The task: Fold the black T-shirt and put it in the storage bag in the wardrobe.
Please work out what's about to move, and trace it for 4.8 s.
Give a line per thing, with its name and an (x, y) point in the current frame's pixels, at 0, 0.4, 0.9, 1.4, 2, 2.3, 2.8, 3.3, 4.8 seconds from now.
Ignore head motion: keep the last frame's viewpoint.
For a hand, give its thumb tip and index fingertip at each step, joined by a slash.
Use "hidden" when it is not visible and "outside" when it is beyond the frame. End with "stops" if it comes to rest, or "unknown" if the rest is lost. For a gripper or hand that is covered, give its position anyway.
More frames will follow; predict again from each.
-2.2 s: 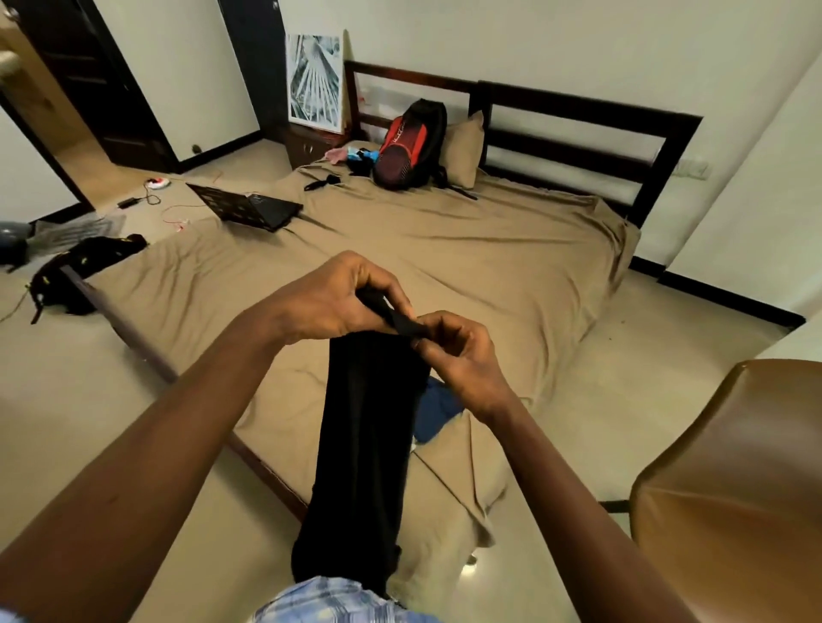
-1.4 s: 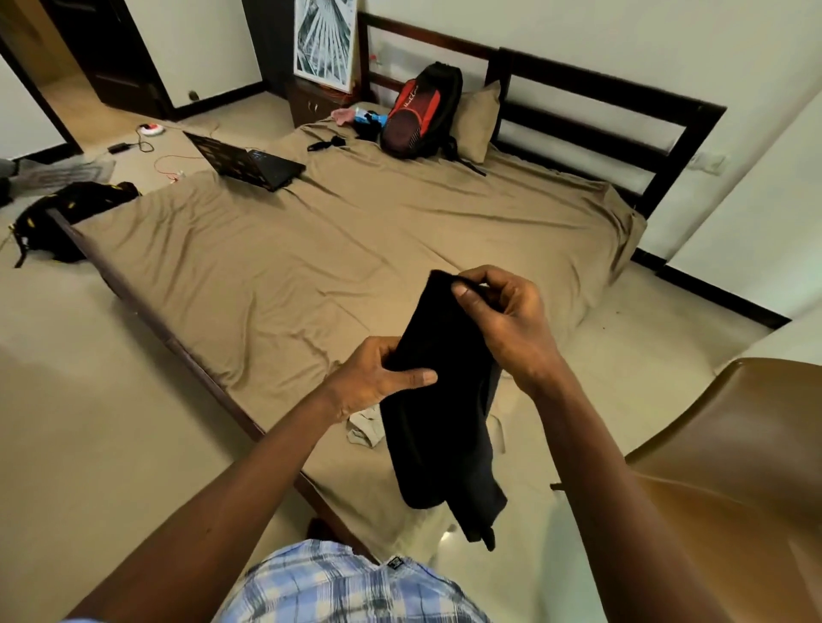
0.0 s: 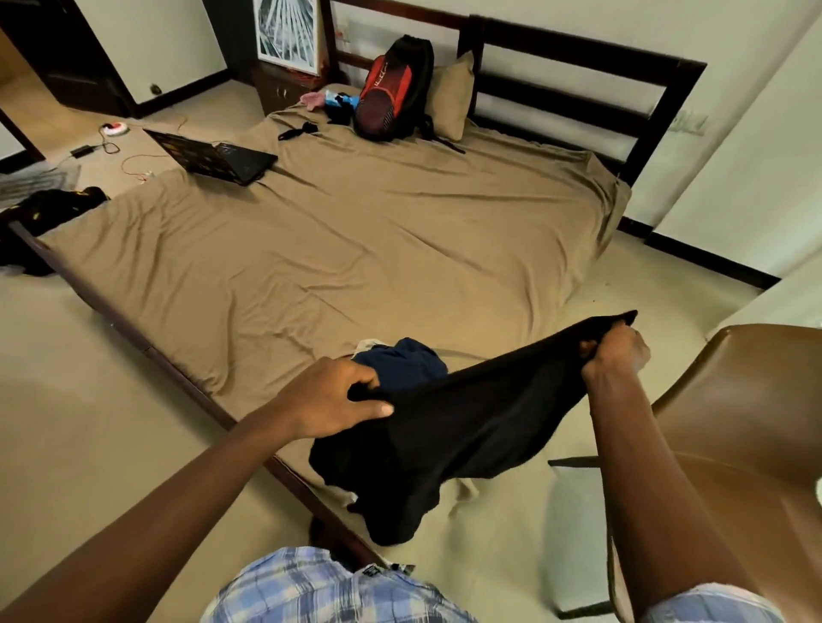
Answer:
black T-shirt: (456, 421) (465, 432) (483, 382) (451, 379) (459, 376) (459, 376) (459, 376) (459, 376) (452, 390)
navy blue garment: (402, 366) (402, 366) (402, 366) (402, 366) (361, 373) (338, 377) (298, 388) (309, 380) (293, 375)
off-white garment: (367, 346) (367, 346) (367, 346) (367, 346) (360, 357) (334, 368) (290, 396) (281, 389) (296, 389)
left hand: (395, 406)/(373, 404) (409, 408)/(398, 409) (404, 349)/(397, 353) (387, 337)/(378, 339) (375, 393)/(353, 371) (327, 393)/(311, 379) (262, 406)/(238, 402) (297, 397)/(261, 406) (350, 381)/(346, 361)

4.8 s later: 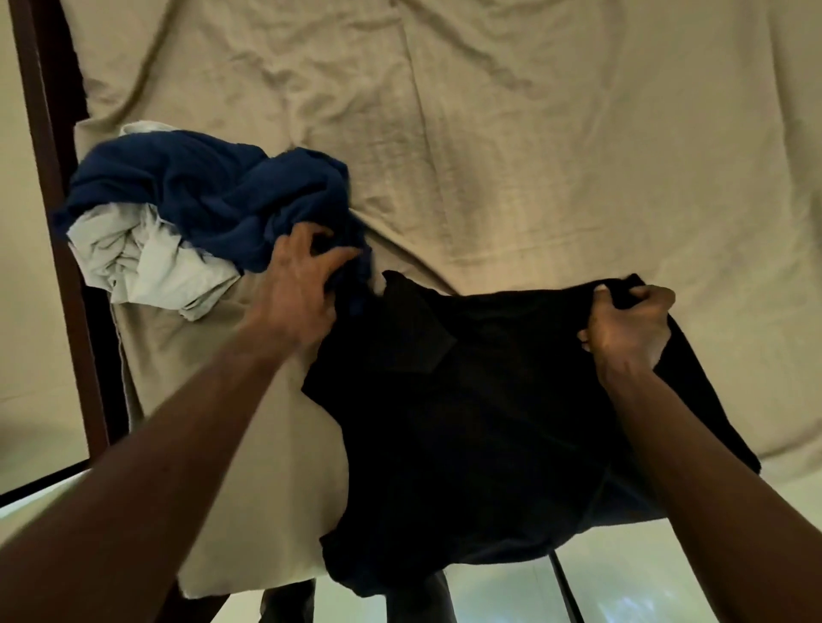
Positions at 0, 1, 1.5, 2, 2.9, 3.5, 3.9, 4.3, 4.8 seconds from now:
black T-shirt: (501, 424) (489, 413) (482, 404) (493, 403) (490, 405) (484, 394) (486, 391) (492, 377) (493, 354)
navy blue garment: (231, 199) (365, 146) stops
left hand: (322, 296)/(348, 248) (301, 240)/(307, 231) (330, 170)/(334, 214) (326, 257)/(321, 261) (480, 290)/(482, 251) (489, 271)/(474, 259) (490, 264)/(469, 253) (496, 263)/(456, 241) (475, 224)/(436, 196)
right hand: (609, 287)/(634, 294) (692, 250)/(673, 257) (594, 199)/(591, 190) (416, 222)/(415, 220) (655, 228)/(691, 228) (663, 272)/(697, 245) (708, 244)/(713, 245) (729, 209)/(739, 197) (736, 183)/(737, 186)

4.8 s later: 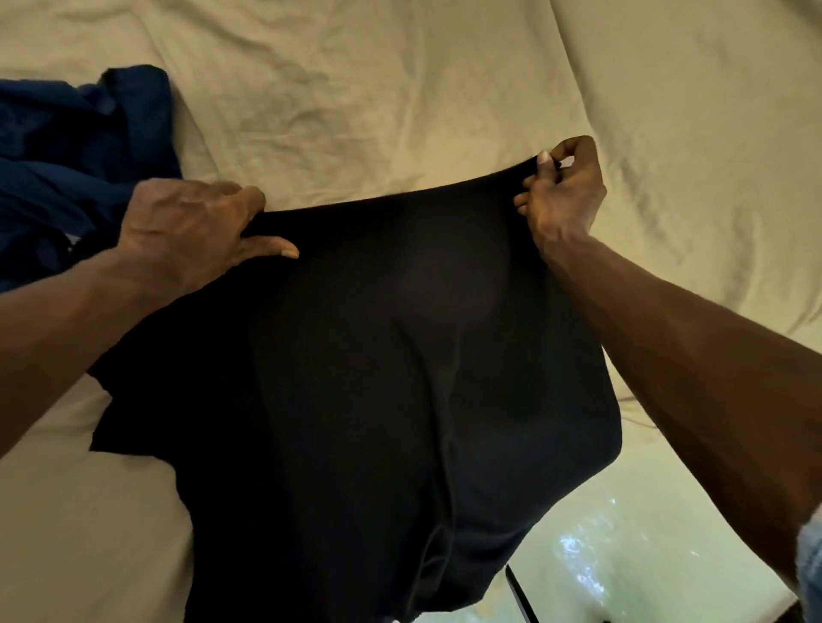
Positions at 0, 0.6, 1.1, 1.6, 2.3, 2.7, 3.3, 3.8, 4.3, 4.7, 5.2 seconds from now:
black T-shirt: (366, 385) (389, 451) (396, 472) (375, 396) (371, 423) (379, 467) (383, 459) (389, 452) (394, 449) (393, 470) (394, 459)
left hand: (295, 250)/(235, 226) (311, 350)/(333, 325) (322, 469)/(373, 409) (295, 286)/(241, 256) (294, 331)/(263, 315) (305, 420)/(359, 363) (341, 357)/(321, 348) (321, 344)/(295, 325) (321, 439)/(353, 381) (286, 441)/(310, 394) (183, 458)/(137, 455)
right hand: (551, 159)/(552, 162) (611, 265)/(606, 245) (599, 357)/(596, 325) (551, 197)/(554, 171) (543, 241)/(535, 218) (562, 309)/(529, 296) (550, 261)/(565, 268) (569, 241)/(575, 232) (573, 335)/(558, 298) (503, 359)/(490, 318) (256, 389)/(248, 370)

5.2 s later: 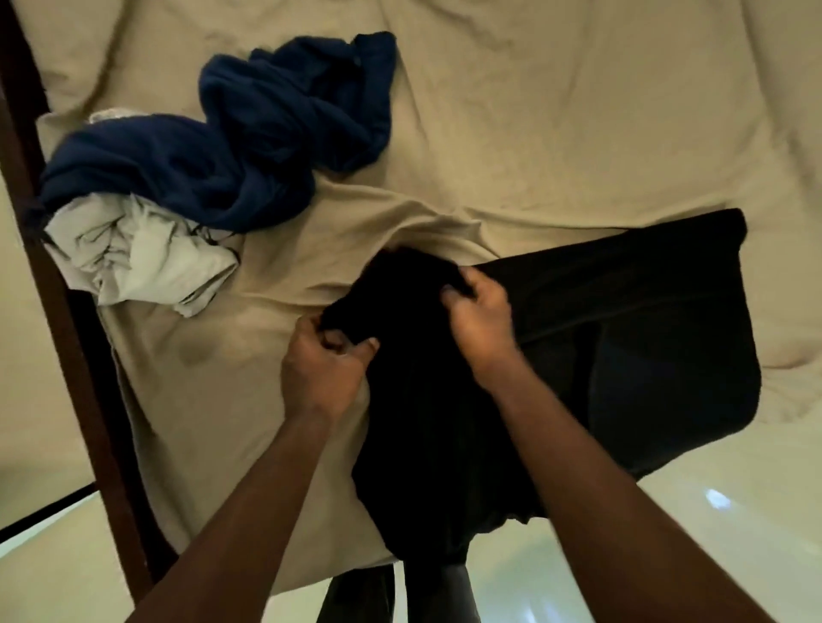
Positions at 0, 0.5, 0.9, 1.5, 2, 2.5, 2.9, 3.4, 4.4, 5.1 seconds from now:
black T-shirt: (546, 366) (522, 365) (514, 386) (522, 393) (547, 406) (553, 407) (558, 388) (552, 382) (580, 406) (606, 408)
left hand: (372, 338)/(340, 329) (327, 335)/(328, 323) (315, 333)/(311, 309) (287, 349)/(293, 342) (399, 469)/(418, 418) (378, 437)/(385, 425) (345, 346)/(343, 337) (356, 355)/(333, 327) (720, 312)/(764, 291) (751, 333)/(773, 291)
right hand: (437, 291)/(429, 277) (430, 327)/(430, 294) (423, 419)/(403, 394) (480, 410)/(462, 403) (480, 409)/(463, 380) (465, 403)/(460, 367) (468, 330)/(463, 323) (453, 318)/(463, 295) (730, 415)/(740, 426) (769, 416)/(750, 424)

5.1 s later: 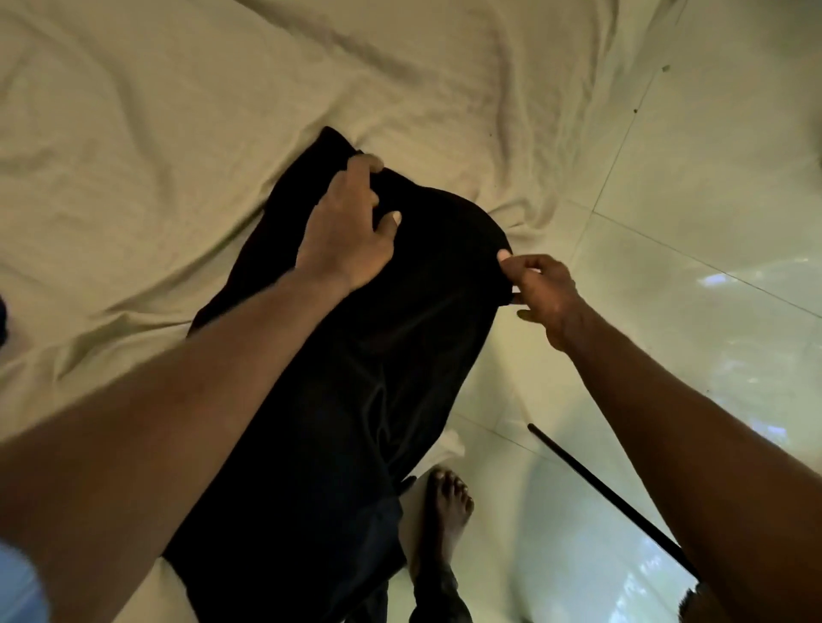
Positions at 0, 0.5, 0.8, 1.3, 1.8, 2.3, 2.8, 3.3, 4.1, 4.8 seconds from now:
black T-shirt: (353, 366) (319, 376) (311, 382) (298, 389) (296, 401) (332, 375) (343, 350) (351, 345) (325, 366) (294, 324)
left hand: (395, 215)/(378, 171) (390, 506)/(364, 503) (358, 518)/(338, 534) (338, 580)/(325, 572) (329, 526)/(313, 524) (301, 175)/(280, 170) (313, 125)/(314, 128) (367, 181)/(357, 136) (440, 410)/(438, 391) (306, 331)/(310, 332)
right hand: (497, 253)/(505, 266) (513, 286)/(521, 305) (499, 326)/(497, 340) (463, 357)/(466, 358) (487, 360)/(483, 353) (489, 291)/(477, 288) (576, 253)/(574, 250) (528, 255)/(524, 273) (581, 231)/(595, 227) (385, 114)/(385, 119)

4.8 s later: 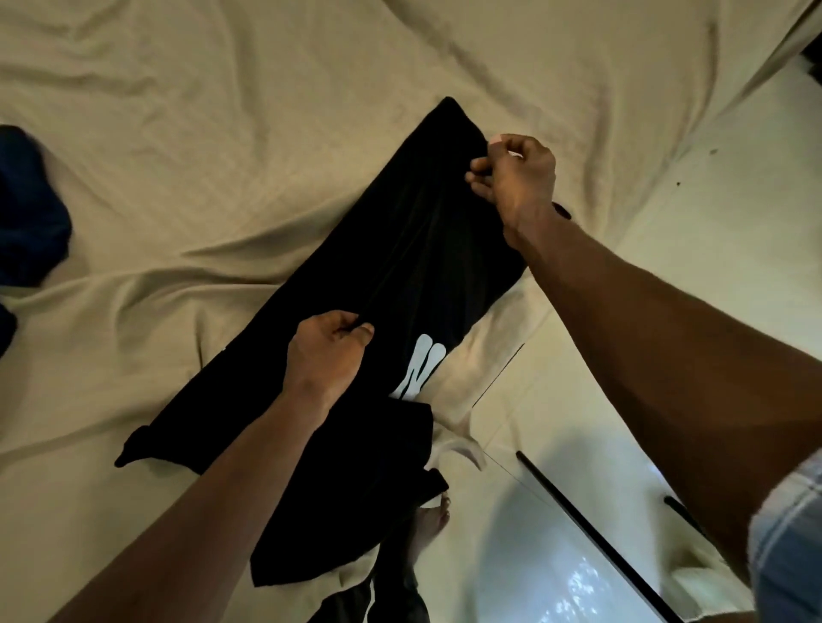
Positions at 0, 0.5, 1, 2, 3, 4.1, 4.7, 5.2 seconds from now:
black T-shirt: (366, 315) (374, 307) (370, 308) (337, 316) (331, 350) (311, 355) (307, 340) (355, 294)
left hand: (367, 322)/(368, 324) (359, 311)/(361, 343) (359, 307)/(351, 311) (379, 368)/(362, 361) (193, 467)/(182, 460) (224, 460)/(232, 483) (253, 454)/(233, 443) (372, 336)/(352, 289)
right hand: (495, 140)/(493, 144) (582, 227)/(579, 217) (543, 221)/(568, 204) (408, 220)/(449, 169) (353, 434)/(351, 395) (272, 362)/(312, 401) (305, 368)/(329, 372) (461, 208)/(510, 173)

